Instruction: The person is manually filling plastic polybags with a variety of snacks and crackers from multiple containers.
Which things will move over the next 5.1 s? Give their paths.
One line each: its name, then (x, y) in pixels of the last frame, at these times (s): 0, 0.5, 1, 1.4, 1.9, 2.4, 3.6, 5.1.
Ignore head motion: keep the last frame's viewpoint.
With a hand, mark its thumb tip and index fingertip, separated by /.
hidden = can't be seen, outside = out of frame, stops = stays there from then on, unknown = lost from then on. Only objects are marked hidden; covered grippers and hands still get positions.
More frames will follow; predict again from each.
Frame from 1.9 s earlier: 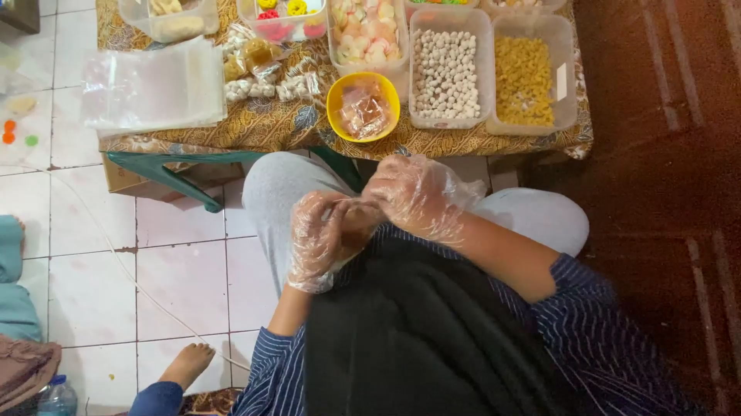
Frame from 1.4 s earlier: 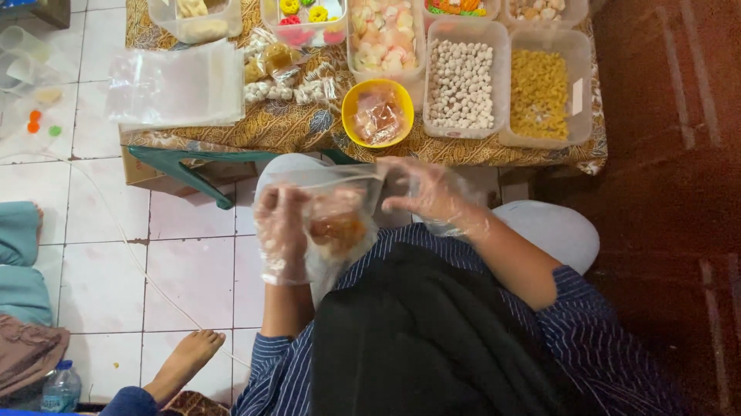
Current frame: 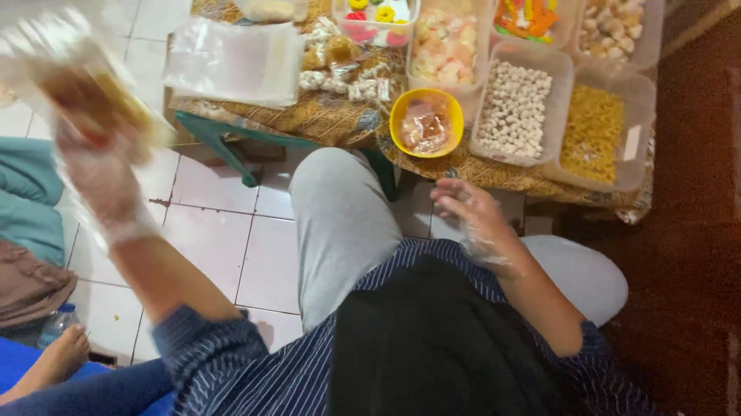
clear bag packed with mixed snacks: (83, 92) (28, 69) (28, 69) (28, 69) hidden hidden hidden hidden
clear plastic polybag: hidden hidden hidden (236, 64) (408, 153) (503, 163) (482, 172) (429, 144)
left hand: (131, 121)/(103, 97) (108, 53)/(74, 39) (270, 75)/(245, 54) (280, 85)/(266, 74) (370, 196)/(395, 196) (445, 199)/(439, 159) (474, 260)/(472, 238) (445, 222)/(434, 228)
right hand: (441, 200)/(436, 186) (478, 187)/(476, 177) (489, 197)/(490, 181) (492, 201)/(492, 189) (479, 203)/(495, 158) (490, 206)/(501, 199) (460, 247)/(490, 246) (461, 202)/(461, 167)

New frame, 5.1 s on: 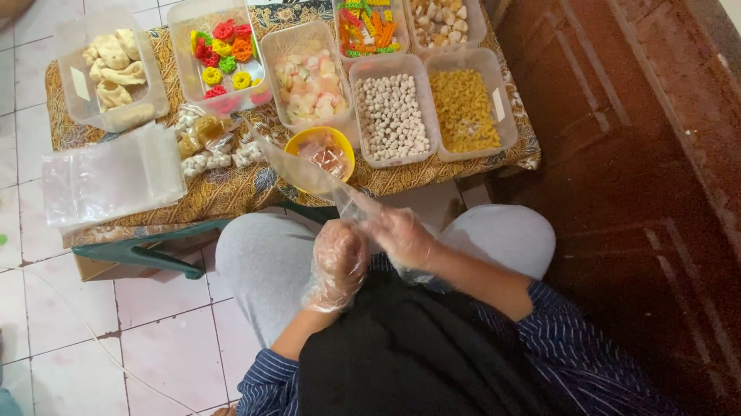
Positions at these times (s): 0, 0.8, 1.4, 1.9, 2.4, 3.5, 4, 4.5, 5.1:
clear plastic polybag: (318, 179) (368, 211) (357, 215) (418, 231) (374, 219) (299, 214) (295, 215) (300, 200) (304, 198)
left hand: (370, 240)/(364, 248) (326, 212)/(302, 185) (274, 210)/(283, 207) (379, 292)/(373, 195) (356, 290)/(326, 182) (318, 251)/(259, 171) (319, 248)/(257, 170) (329, 225)/(268, 166) (333, 222)/(270, 161)
right hand: (364, 221)/(349, 191) (323, 209)/(301, 175) (388, 232)/(355, 199) (404, 228)/(375, 204) (327, 233)/(311, 230) (342, 120)/(341, 126) (350, 91)/(342, 105) (315, 88)/(311, 91) (285, 94)/(292, 86)

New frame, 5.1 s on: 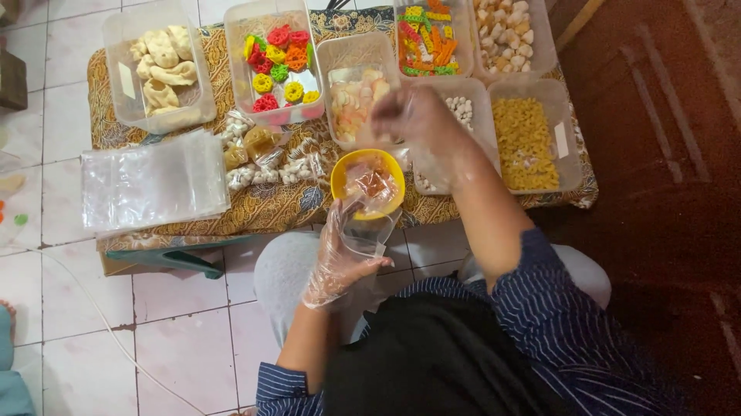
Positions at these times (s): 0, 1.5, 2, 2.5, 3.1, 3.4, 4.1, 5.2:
left hand: (391, 264)/(335, 196) (384, 260)/(331, 196) (379, 262)/(321, 199) (388, 267)/(323, 198) (384, 269)/(318, 200) (382, 266)/(326, 203) stops
right hand: (363, 130)/(372, 122) (371, 111)/(361, 96) (365, 119)/(365, 118) (368, 133)/(361, 117) (375, 124)/(373, 119) (369, 112)/(371, 115) (406, 116)/(385, 115) (370, 125)/(367, 110)

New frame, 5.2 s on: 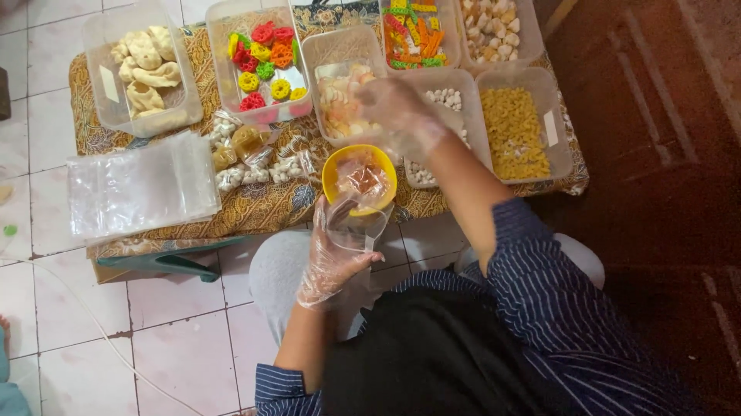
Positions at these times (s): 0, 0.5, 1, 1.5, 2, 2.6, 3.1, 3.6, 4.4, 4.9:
right hand: (360, 114)/(356, 99) (349, 120)/(353, 115) (357, 104)/(351, 91) (360, 118)/(361, 113) (356, 180)/(348, 176) (369, 111)/(372, 119) (345, 169)/(342, 161) (345, 206)/(338, 184) (343, 128)/(341, 124) (343, 134)/(346, 130)

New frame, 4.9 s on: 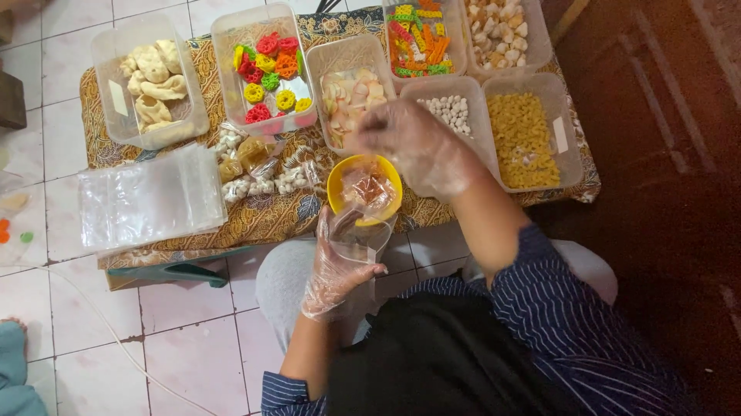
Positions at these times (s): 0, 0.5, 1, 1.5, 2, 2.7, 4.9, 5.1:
left hand: (387, 273)/(323, 203) (389, 273)/(323, 205) (386, 273)/(326, 207) (387, 274)/(322, 205) (384, 273)/(319, 204) (383, 269)/(315, 203) (370, 273)/(306, 204) (371, 268)/(305, 205)
right hand: (346, 147)/(349, 143) (375, 193)/(368, 187) (350, 121)/(345, 102) (359, 129)/(355, 129) (362, 127)/(365, 120) (350, 162)/(339, 153) (358, 134)/(359, 104) (352, 131)/(356, 128)

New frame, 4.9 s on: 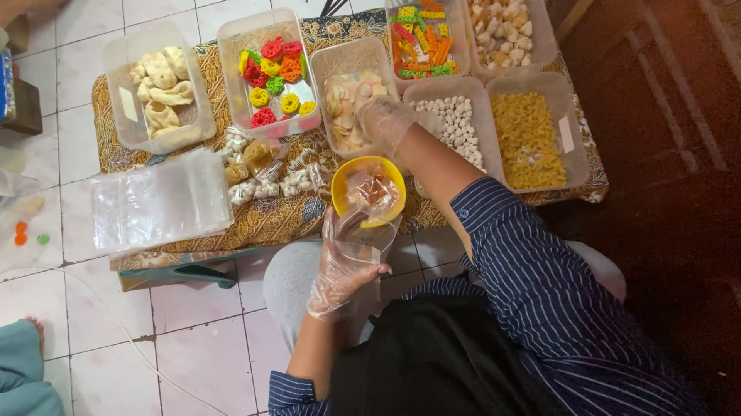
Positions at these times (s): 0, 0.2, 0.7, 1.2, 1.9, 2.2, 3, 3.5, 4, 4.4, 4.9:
clear plastic polybag: (362, 244) (361, 243) (363, 242) (364, 243) (369, 249) (384, 254) (422, 210) (366, 221) (334, 216) (363, 196) (387, 189)
tan and white snack puff: hidden hidden hidden hidden hidden hidden hidden hidden hidden (518, 19) (513, 87)
left hand: (382, 274)/(319, 207) (383, 269)/(318, 207) (387, 271)/(323, 206) (391, 270)/(328, 201) (401, 274)/(336, 204) (401, 304)/(354, 204) (356, 227)/(316, 194) (362, 240)/(342, 215) (330, 223)/(333, 209) (346, 197)/(360, 186) (344, 186)/(356, 187)
right hand: (368, 137)/(369, 106) (362, 134)/(366, 131) (357, 138)/(359, 134) (360, 145)/(362, 151) (399, 240)/(374, 222) (412, 245)/(403, 244) (482, 241)/(467, 210) (561, 25)/(568, 1) (513, 10)/outside (521, 19)/(513, 26) (511, 81)/(516, 54)

